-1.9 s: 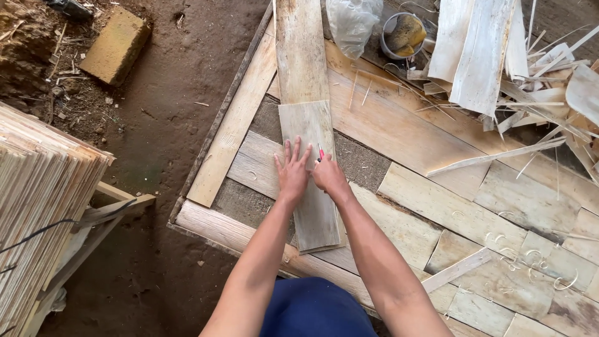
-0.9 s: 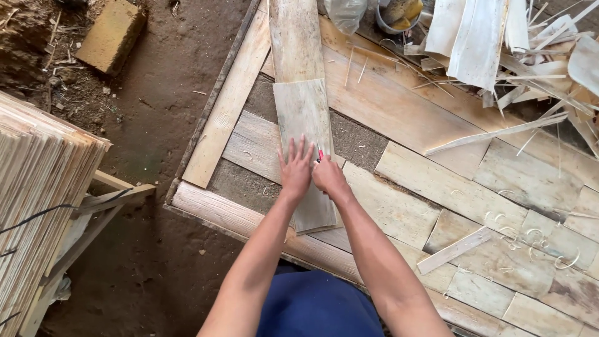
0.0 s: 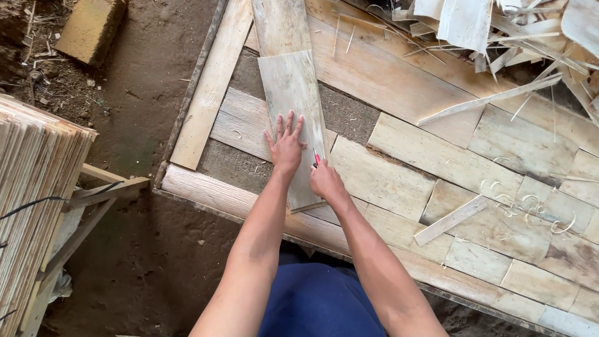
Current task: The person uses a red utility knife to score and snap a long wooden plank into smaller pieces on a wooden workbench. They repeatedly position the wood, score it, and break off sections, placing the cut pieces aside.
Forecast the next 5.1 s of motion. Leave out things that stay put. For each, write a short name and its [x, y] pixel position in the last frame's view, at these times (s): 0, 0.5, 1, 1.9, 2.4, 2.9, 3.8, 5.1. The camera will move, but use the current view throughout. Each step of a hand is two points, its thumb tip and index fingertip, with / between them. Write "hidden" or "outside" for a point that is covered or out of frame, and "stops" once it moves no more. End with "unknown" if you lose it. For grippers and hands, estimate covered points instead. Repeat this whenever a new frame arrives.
red utility knife: [316, 159] [319, 171] [321, 184] [331, 215] [337, 186] [399, 197] [352, 185] [468, 181]
short pale veneer piece: [295, 131] [295, 131] [295, 131] [295, 131] [295, 131] [293, 135] [291, 136] [284, 105]
long wooden veneer plank: [284, 40] [284, 40] [284, 40] [284, 40] [284, 40] [284, 40] [284, 40] [565, 89]
narrow veneer strip: hidden hidden hidden [319, 122] [316, 120] [446, 102] [507, 156] [507, 156]
left hand: [305, 146]/[302, 117] [307, 160]/[309, 138] [308, 164]/[310, 142] [310, 166]/[302, 142] [310, 172]/[292, 143] [303, 167]/[285, 141] [285, 157]/[278, 151] [283, 141]/[278, 132]
right hand: [313, 167]/[321, 170] [310, 179]/[321, 182] [315, 192]/[324, 194] [325, 223]/[332, 226] [321, 199]/[333, 198] [388, 189]/[392, 192] [337, 198]/[346, 193] [476, 166]/[469, 167]

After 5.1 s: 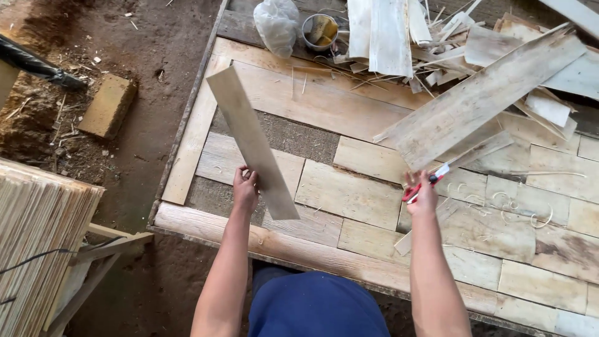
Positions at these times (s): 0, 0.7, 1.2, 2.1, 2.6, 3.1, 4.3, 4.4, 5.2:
red utility knife: [423, 184] [327, 188] [354, 165] [347, 149] [348, 148] [348, 147] [349, 144] [345, 135] [326, 85]
short pale veneer piece: [254, 143] [248, 142] [282, 147] [276, 136] [275, 134] [274, 133] stops
long wooden veneer plank: [485, 96] [462, 96] stops
left hand: [256, 172]/[251, 166] [214, 137]/[230, 128] [222, 139]/[217, 130] [221, 138]/[216, 130] [220, 136]/[216, 127] [220, 135]/[215, 125] [222, 135]/[215, 121] [227, 132]/[223, 119] [241, 88]/[239, 65]
right hand: [425, 169]/[421, 172] [314, 186]/[318, 188] [340, 165]/[347, 164] [336, 151]/[340, 148] [335, 151]/[340, 148] [334, 154]/[339, 150] [338, 149]/[340, 152] [331, 140]/[337, 144] [313, 104]/[326, 82]

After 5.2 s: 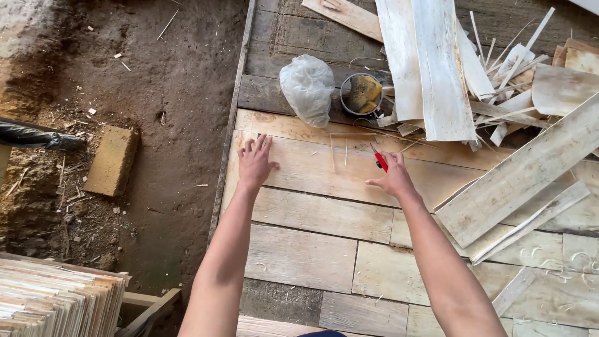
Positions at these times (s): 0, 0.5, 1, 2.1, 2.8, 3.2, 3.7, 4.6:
red utility knife: [380, 160] [380, 158] [380, 158] [381, 162] [384, 255] [370, 269] stops
left hand: [278, 166]/[271, 140] [280, 167]/[274, 136] [281, 168]/[275, 139] [284, 174]/[276, 149] [256, 251]/[250, 238] [244, 262]/[242, 249] stops
right hand: [367, 184]/[379, 155] [369, 184]/[380, 154] [369, 185]/[380, 154] [367, 184]/[381, 157] [366, 259]/[369, 255] [355, 277]/[357, 270] stops

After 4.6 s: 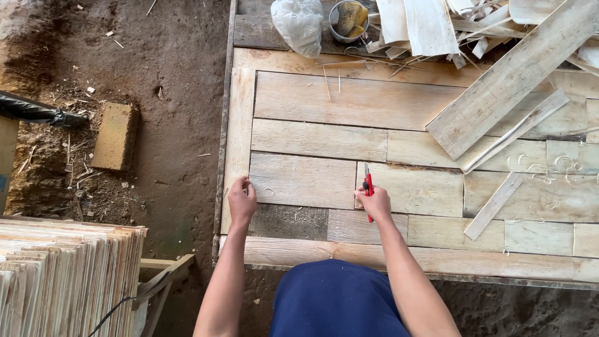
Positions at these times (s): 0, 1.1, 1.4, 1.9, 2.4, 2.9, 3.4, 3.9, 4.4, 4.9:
red utility knife: [368, 187] [371, 185] [370, 185] [370, 184] [364, 199] [359, 206] [365, 204] [373, 196] stops
left hand: [250, 187]/[249, 178] [251, 183]/[247, 175] [252, 186]/[249, 178] [254, 188]/[252, 180] [334, 197]/[341, 180] [338, 203]/[348, 182] [310, 185]/[303, 170] [261, 178]/[251, 164] [262, 177]/[253, 164] [272, 190]/[273, 181]
right hand: [356, 195]/[357, 190] [355, 192]/[359, 188] [355, 192]/[359, 188] [356, 192]/[359, 188] [357, 200]/[357, 210] [355, 206]/[354, 216] [355, 210]/[356, 213] [363, 206]/[365, 202] stops

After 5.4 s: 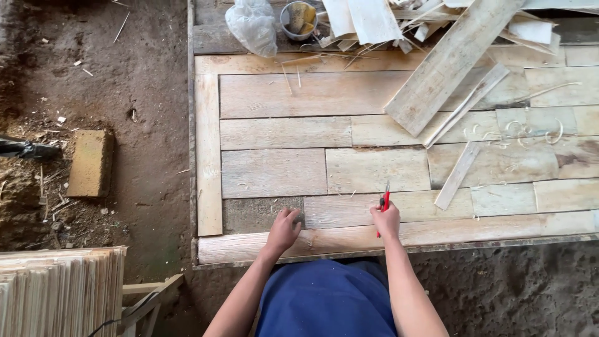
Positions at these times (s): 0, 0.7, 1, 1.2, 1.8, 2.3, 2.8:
red utility knife: [385, 203] [396, 207] [395, 207] [395, 205] [418, 184] [441, 132] [435, 124]
long wooden veneer plank: [458, 56] [458, 56] [458, 56] [458, 56] [458, 56] [476, 33] [475, 34]
left hand: [300, 224]/[300, 213] [306, 228]/[305, 212] [305, 228]/[302, 212] [306, 228]/[304, 211] [300, 228]/[298, 217] [296, 243]/[295, 234] [304, 252]/[304, 246]
right hand: [374, 207]/[377, 210] [386, 217]/[387, 214] [385, 216]/[387, 213] [387, 214]/[388, 213] [409, 178]/[406, 185] [429, 122]/[434, 130] [427, 112]/[431, 114]

